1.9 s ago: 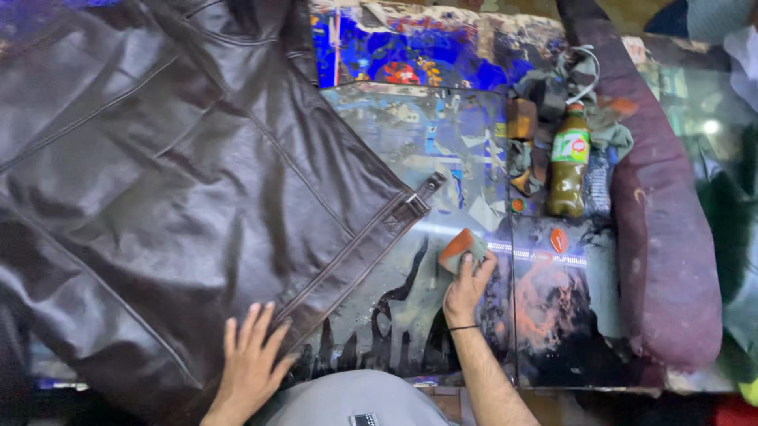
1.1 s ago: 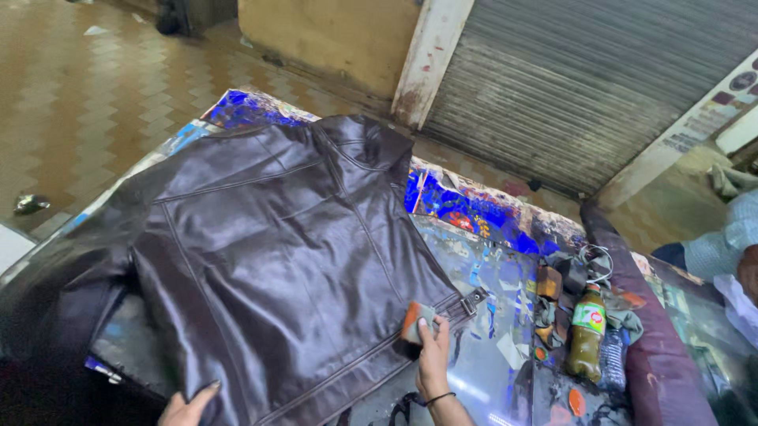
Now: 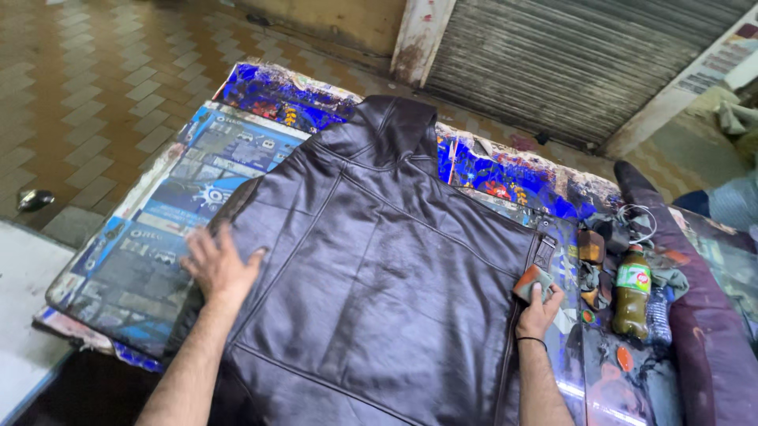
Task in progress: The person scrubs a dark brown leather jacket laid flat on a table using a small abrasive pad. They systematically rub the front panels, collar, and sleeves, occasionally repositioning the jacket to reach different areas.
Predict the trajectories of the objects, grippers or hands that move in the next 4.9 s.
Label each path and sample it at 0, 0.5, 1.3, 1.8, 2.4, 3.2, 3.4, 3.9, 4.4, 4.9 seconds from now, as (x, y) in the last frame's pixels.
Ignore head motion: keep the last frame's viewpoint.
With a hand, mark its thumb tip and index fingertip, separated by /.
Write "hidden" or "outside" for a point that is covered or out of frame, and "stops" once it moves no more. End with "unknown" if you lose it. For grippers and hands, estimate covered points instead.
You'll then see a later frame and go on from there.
dark brown leather jacket: (373, 290) (358, 321) (346, 312) (340, 302) (325, 327) (305, 314) (300, 317) (303, 322) (306, 332) (312, 335)
small orange and grey abrasive pad: (534, 284) (531, 333) (525, 341) (518, 378) (526, 328) (535, 333) (526, 326) (520, 325) (472, 318) (491, 322)
left hand: (265, 249)/(222, 217) (195, 360)/(190, 330) (381, 243)/(387, 228) (364, 256)/(361, 234) (365, 277)/(362, 256) (458, 368)/(478, 334) (458, 370)/(478, 338) (457, 372)/(479, 344) (371, 319)/(399, 303) (353, 315)/(379, 298)
right hand: (540, 277)/(549, 274) (538, 327)/(548, 322) (529, 333)/(545, 330) (523, 371)/(538, 369) (535, 330)/(548, 328) (534, 340)/(547, 325) (530, 337)/(519, 314) (522, 336)/(515, 316) (487, 331)/(474, 310) (500, 332)/(486, 313)

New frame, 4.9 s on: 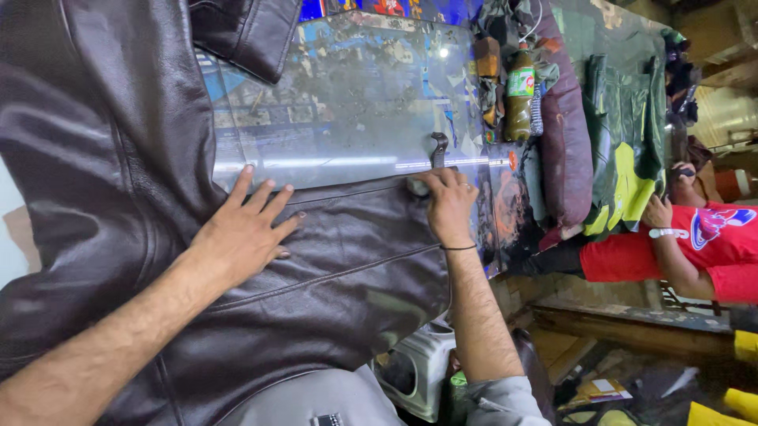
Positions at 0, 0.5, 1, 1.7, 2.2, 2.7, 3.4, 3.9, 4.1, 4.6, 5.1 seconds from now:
dark brown leather jacket: (249, 308) (249, 316) (244, 318) (243, 319) (236, 319) (228, 326) (232, 323) (238, 323) (237, 324) (244, 315) (242, 307)
small orange and grey abrasive pad: (419, 185) (317, 205) (293, 200) (275, 210) (316, 209) (292, 214) (386, 194) (416, 189) (425, 188) (322, 233) (280, 191)
left hand: (282, 257)/(298, 218) (241, 269)/(243, 229) (250, 267)/(247, 238) (238, 269)/(240, 241) (236, 277)/(237, 249) (225, 272)/(230, 246) (221, 278)/(224, 253) (224, 275)/(225, 250) (223, 275)/(226, 249) (210, 235)/(221, 196) (193, 234)/(213, 181)
right hand: (430, 191)/(413, 178) (335, 210)/(314, 192) (311, 214)/(285, 188) (299, 217)/(271, 198) (347, 218)/(322, 200) (316, 229)/(287, 211) (399, 205)/(379, 186) (436, 200)/(419, 182) (440, 198)/(423, 182) (318, 238)/(326, 211) (273, 196)/(281, 175)

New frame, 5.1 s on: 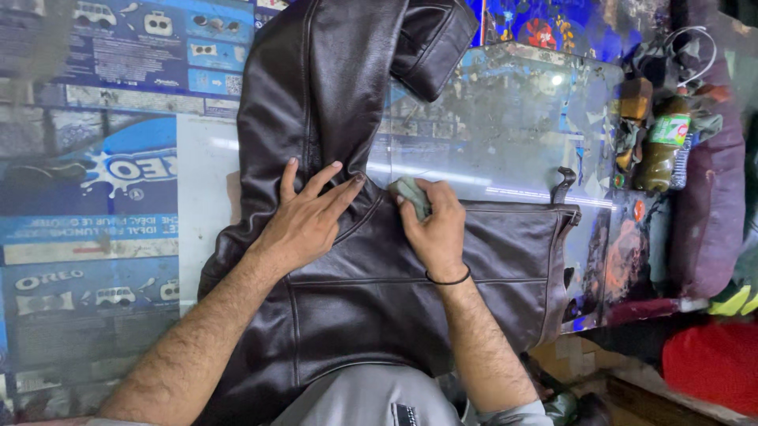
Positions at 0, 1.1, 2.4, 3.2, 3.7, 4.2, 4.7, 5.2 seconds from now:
small orange and grey abrasive pad: (410, 196) (402, 189) (354, 254) (359, 248) (390, 233) (399, 218) (394, 214) (490, 247)
left hand: (329, 217)/(358, 177) (239, 236)/(199, 218) (259, 293)/(254, 235) (258, 294)/(252, 238) (254, 294)/(246, 238) (246, 294)/(239, 239) (242, 295)/(235, 241) (258, 232)/(259, 195)
right hand: (403, 199)/(414, 182) (410, 197)/(391, 186) (367, 266)/(345, 246) (370, 259)/(346, 239) (408, 252)/(393, 226) (406, 238)/(386, 215) (407, 228)/(387, 210) (484, 253)/(502, 238)

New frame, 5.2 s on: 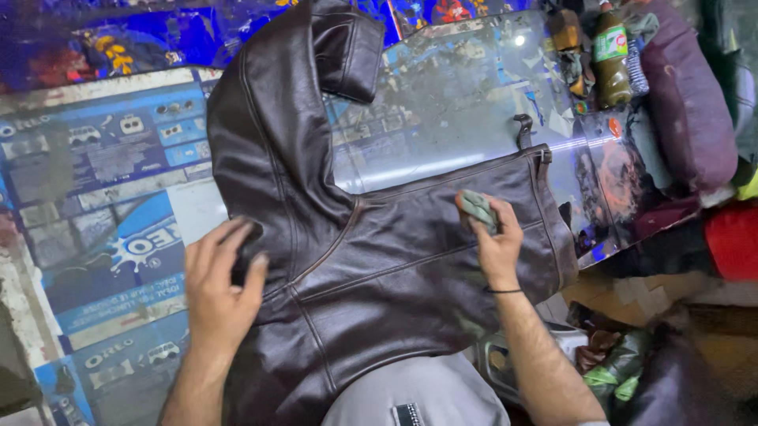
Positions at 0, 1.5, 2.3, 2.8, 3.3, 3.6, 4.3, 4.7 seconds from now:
dark brown leather jacket: (367, 290) (314, 263) (338, 290) (331, 293) (342, 279) (334, 290) (325, 291) (314, 289)
small orange and grey abrasive pad: (477, 209) (488, 189) (294, 253) (320, 247) (422, 220) (340, 245) (484, 198) (506, 191)
left hand: (259, 261)/(248, 230) (199, 268)/(149, 281) (205, 268)/(166, 225) (212, 267)/(176, 224) (203, 274)/(167, 235) (194, 280)/(151, 244) (177, 287)/(154, 254) (182, 307)/(169, 282)
right hand: (474, 217)/(483, 197) (509, 193)/(495, 178) (316, 256)/(287, 241) (342, 252)/(311, 235) (435, 224)/(414, 208) (361, 249)/(338, 239) (492, 203)/(477, 191) (510, 202)/(497, 183)

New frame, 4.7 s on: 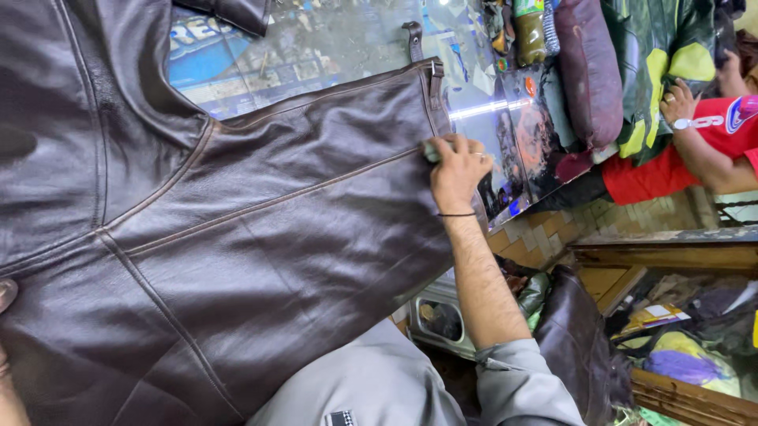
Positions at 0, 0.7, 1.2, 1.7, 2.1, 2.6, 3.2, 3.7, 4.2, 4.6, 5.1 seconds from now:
dark brown leather jacket: (231, 266) (269, 233) (287, 187) (295, 194) (299, 185) (307, 196) (323, 195) (324, 174) (264, 184) stops
small orange and grey abrasive pad: (432, 150) (460, 161) (450, 201) (458, 157) (256, 125) (195, 128) (209, 168) (257, 234) (486, 151) (544, 114) (543, 103)
left hand: (47, 307)/(21, 276) (200, 156)/(211, 114) (199, 49)/(188, 27) (137, 201)/(89, 151) (66, 116)/(11, 94) (90, 115)/(4, 44) (96, 119)/(3, 54) (103, 120)/(28, 58) (185, 248)/(155, 214) (278, 250)/(251, 233) (271, 250)/(244, 233)
right hand: (436, 161)/(423, 141) (459, 172)/(463, 151) (450, 201)/(460, 191) (458, 154)/(467, 143) (255, 129)/(250, 105) (197, 135)/(192, 114) (217, 179)/(201, 158) (251, 237)/(244, 220) (483, 151)/(489, 141) (541, 108)/(551, 100) (550, 90)/(543, 90)

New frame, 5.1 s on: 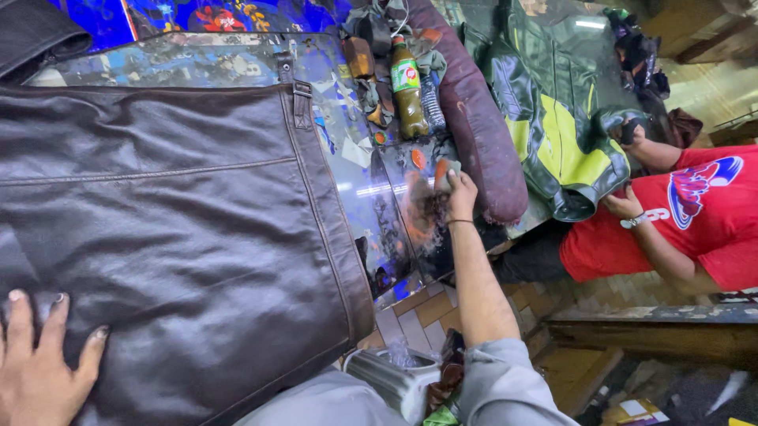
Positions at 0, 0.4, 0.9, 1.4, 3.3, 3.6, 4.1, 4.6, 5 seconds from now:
dark brown leather jacket: (160, 248) (160, 248) (160, 248) (165, 259) (114, 229) (91, 237) (107, 242) (136, 236) (140, 234)
small orange and grey abrasive pad: (445, 175) (430, 198) (431, 206) (419, 191) hidden (385, 176) (296, 198) (291, 210) (273, 199)
left hand: (98, 335)/(61, 315) (98, 332)/(59, 310) (86, 318)/(56, 306) (106, 160)/(93, 132) (190, 352)/(178, 331) outside outside outside outside
right hand: (449, 163)/(445, 162) (432, 198)/(438, 189) (436, 205)/(431, 195) (434, 197)/(429, 188) unknown

